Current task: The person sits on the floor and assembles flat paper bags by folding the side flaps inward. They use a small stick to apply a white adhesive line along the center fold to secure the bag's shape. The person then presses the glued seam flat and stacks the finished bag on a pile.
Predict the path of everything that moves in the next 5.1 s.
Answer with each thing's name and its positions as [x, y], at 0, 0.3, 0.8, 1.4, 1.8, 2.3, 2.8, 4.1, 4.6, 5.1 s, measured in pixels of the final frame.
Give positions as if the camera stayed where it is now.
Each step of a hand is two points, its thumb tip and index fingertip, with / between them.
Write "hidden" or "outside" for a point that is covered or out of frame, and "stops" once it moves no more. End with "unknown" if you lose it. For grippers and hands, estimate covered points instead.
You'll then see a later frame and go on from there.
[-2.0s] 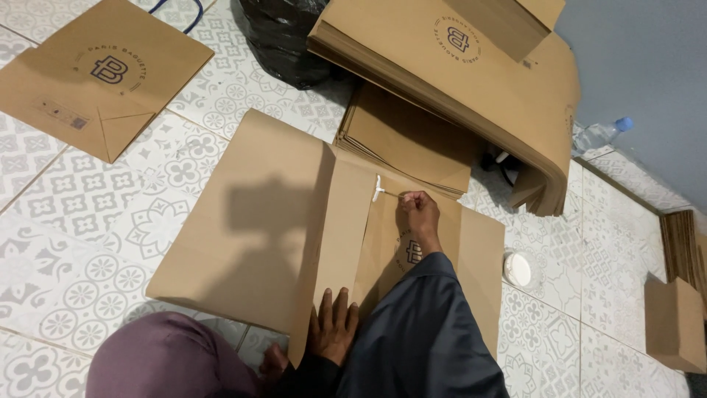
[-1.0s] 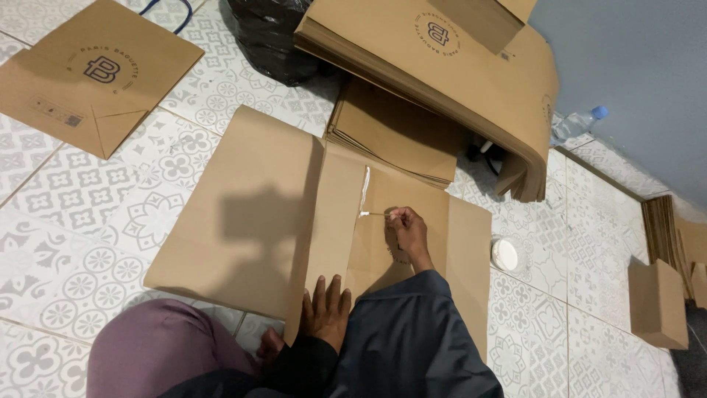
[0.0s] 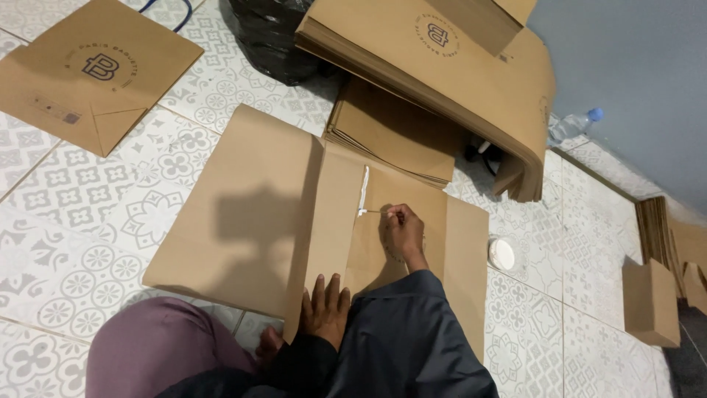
small glue stick: [373, 210] [370, 231] [366, 258] [368, 248] [374, 215] [367, 253] [360, 279] [357, 287] [352, 300] [351, 309]
left hand: [342, 314]/[347, 290] [337, 318]/[345, 293] [334, 314]/[343, 295] [334, 315]/[342, 296] [341, 310]/[342, 296] [339, 310]/[341, 296] [340, 323]/[340, 297] [335, 327]/[337, 297] [334, 328]/[334, 294] [334, 332]/[335, 296]
right hand: [392, 215]/[389, 214] [388, 233]/[386, 234] [386, 265]/[382, 262] [386, 254]/[384, 251] [389, 222]/[388, 219] [389, 254]/[384, 254] [373, 294]/[375, 288] [366, 302]/[368, 300] [359, 319]/[359, 318] [356, 329]/[355, 327]

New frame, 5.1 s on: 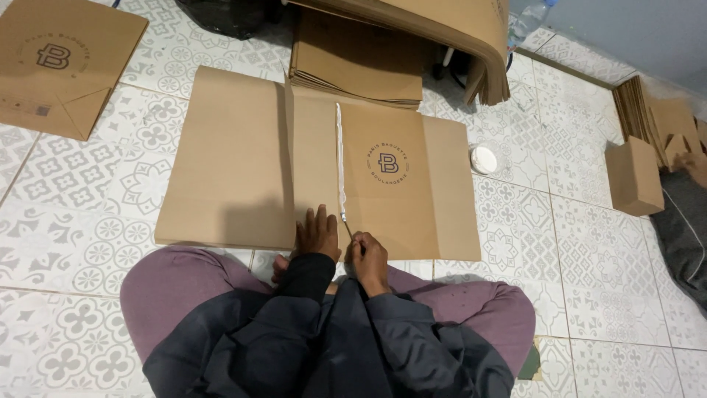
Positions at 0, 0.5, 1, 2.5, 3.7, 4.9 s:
small glue stick: [347, 227] [347, 233] [349, 242] [357, 246] [358, 247] [358, 252]
right hand: [356, 242]/[354, 241] [357, 247]/[354, 248] [365, 257]/[363, 257] [375, 247]/[370, 245] [375, 250]/[371, 246] [376, 254]/[370, 253]

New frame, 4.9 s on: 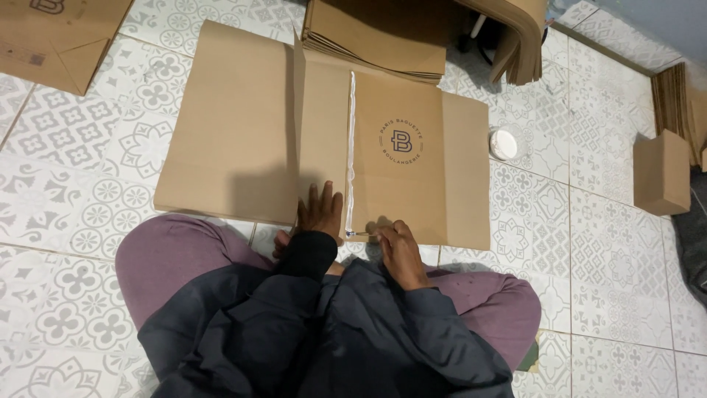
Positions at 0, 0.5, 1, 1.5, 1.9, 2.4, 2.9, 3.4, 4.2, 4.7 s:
small glue stick: [362, 233] [362, 236] [362, 238] [362, 238] [363, 214] [361, 185] [366, 186] [365, 173] [491, 160] [502, 157]
left hand: [337, 242]/[338, 196] [337, 242]/[338, 197] [338, 242]/[338, 197] [338, 241]/[338, 197] [336, 242]/[338, 197] [338, 242]/[338, 196] [338, 242]/[338, 197] [339, 244]/[338, 197] [372, 241]/[369, 202] [266, 158]/[262, 146]
right hand: [381, 237]/[375, 235] [380, 240]/[375, 237] [380, 240]/[375, 238] [380, 238]/[376, 237] [381, 217]/[378, 215] [377, 185]/[377, 190] [386, 190]/[383, 188] [382, 172]/[379, 175] [493, 173]/[498, 168] [514, 163]/[516, 163]

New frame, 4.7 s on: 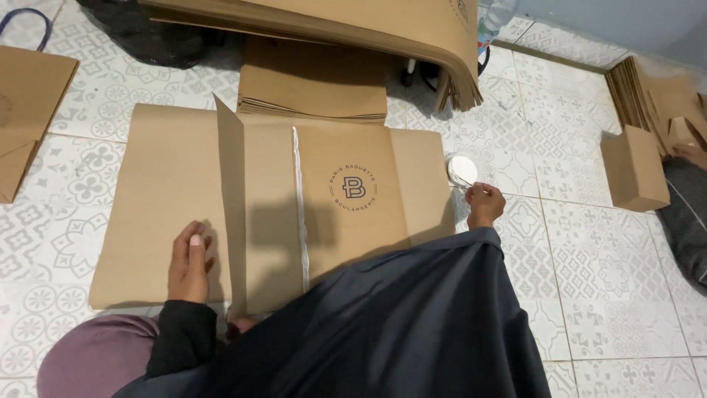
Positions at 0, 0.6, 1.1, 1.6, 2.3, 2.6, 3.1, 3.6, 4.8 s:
flat brown paper bag with logo, no handles: [325, 210] [334, 211] [330, 205] [330, 202] stops
left hand: [195, 238]/[194, 224] [265, 233]/[259, 221] [303, 262]/[282, 232] [286, 235]/[271, 213] [279, 162]/[252, 138] [272, 144]/[246, 120] [270, 147]/[256, 122] [263, 151]/[247, 128] [271, 149]/[251, 126]
right hand: [476, 185]/[479, 185] [372, 238]/[365, 227] [326, 260]/[324, 240] [292, 261]/[295, 235] [286, 259]/[295, 228] [289, 260]/[292, 230] [285, 263]/[291, 231] [285, 262]/[289, 234] [283, 163]/[300, 136]

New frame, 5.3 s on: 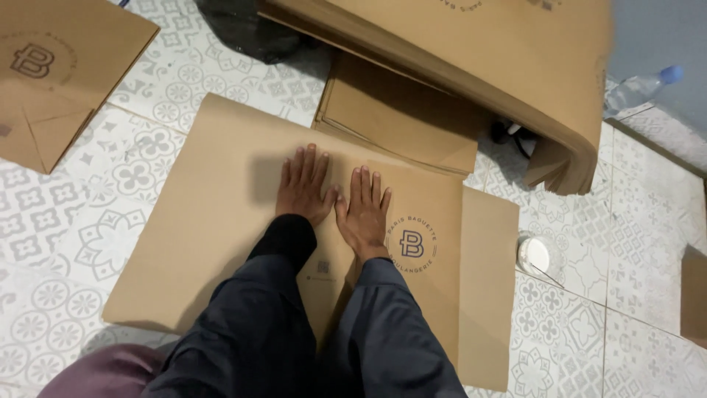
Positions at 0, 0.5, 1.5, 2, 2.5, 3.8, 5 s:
flat brown paper bag with logo, no handles: [382, 260] [384, 258] [378, 262] [380, 259] [379, 257] [378, 269] [381, 278]
left hand: [338, 187]/[325, 154] [339, 184]/[326, 153] [329, 248]/[310, 213] [338, 255]/[312, 216] [342, 259]/[312, 216] [322, 295]/[302, 259] [316, 337]/[296, 295]
right hand: [339, 199]/[355, 171] [343, 184]/[358, 159] [337, 242]/[349, 214] [344, 181]/[358, 160] [343, 180]/[353, 156] [326, 307]/[342, 274] [324, 381]/[337, 339]

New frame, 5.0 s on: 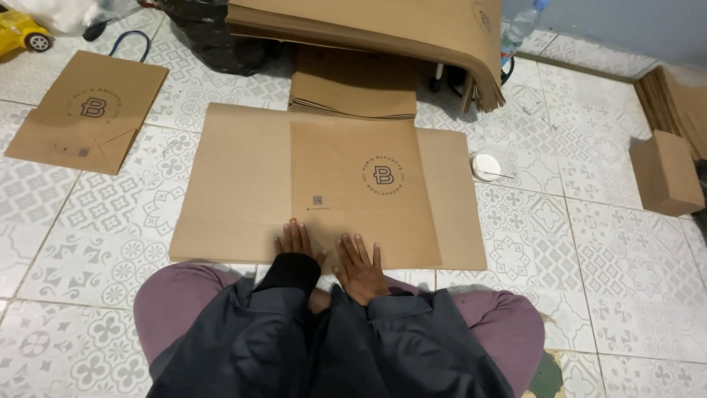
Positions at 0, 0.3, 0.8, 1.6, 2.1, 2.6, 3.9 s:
left hand: [325, 252]/[303, 226] [326, 244]/[305, 220] [326, 269]/[304, 247] [336, 280]/[304, 261] [320, 275]/[307, 248] [321, 220]/[308, 198] [323, 218]/[313, 198]
right hand: [333, 267]/[338, 241] [331, 262]/[337, 238] [331, 263]/[337, 237] [331, 262]/[336, 237] [330, 262]/[335, 237] [331, 256]/[334, 236] [328, 209]/[335, 189]

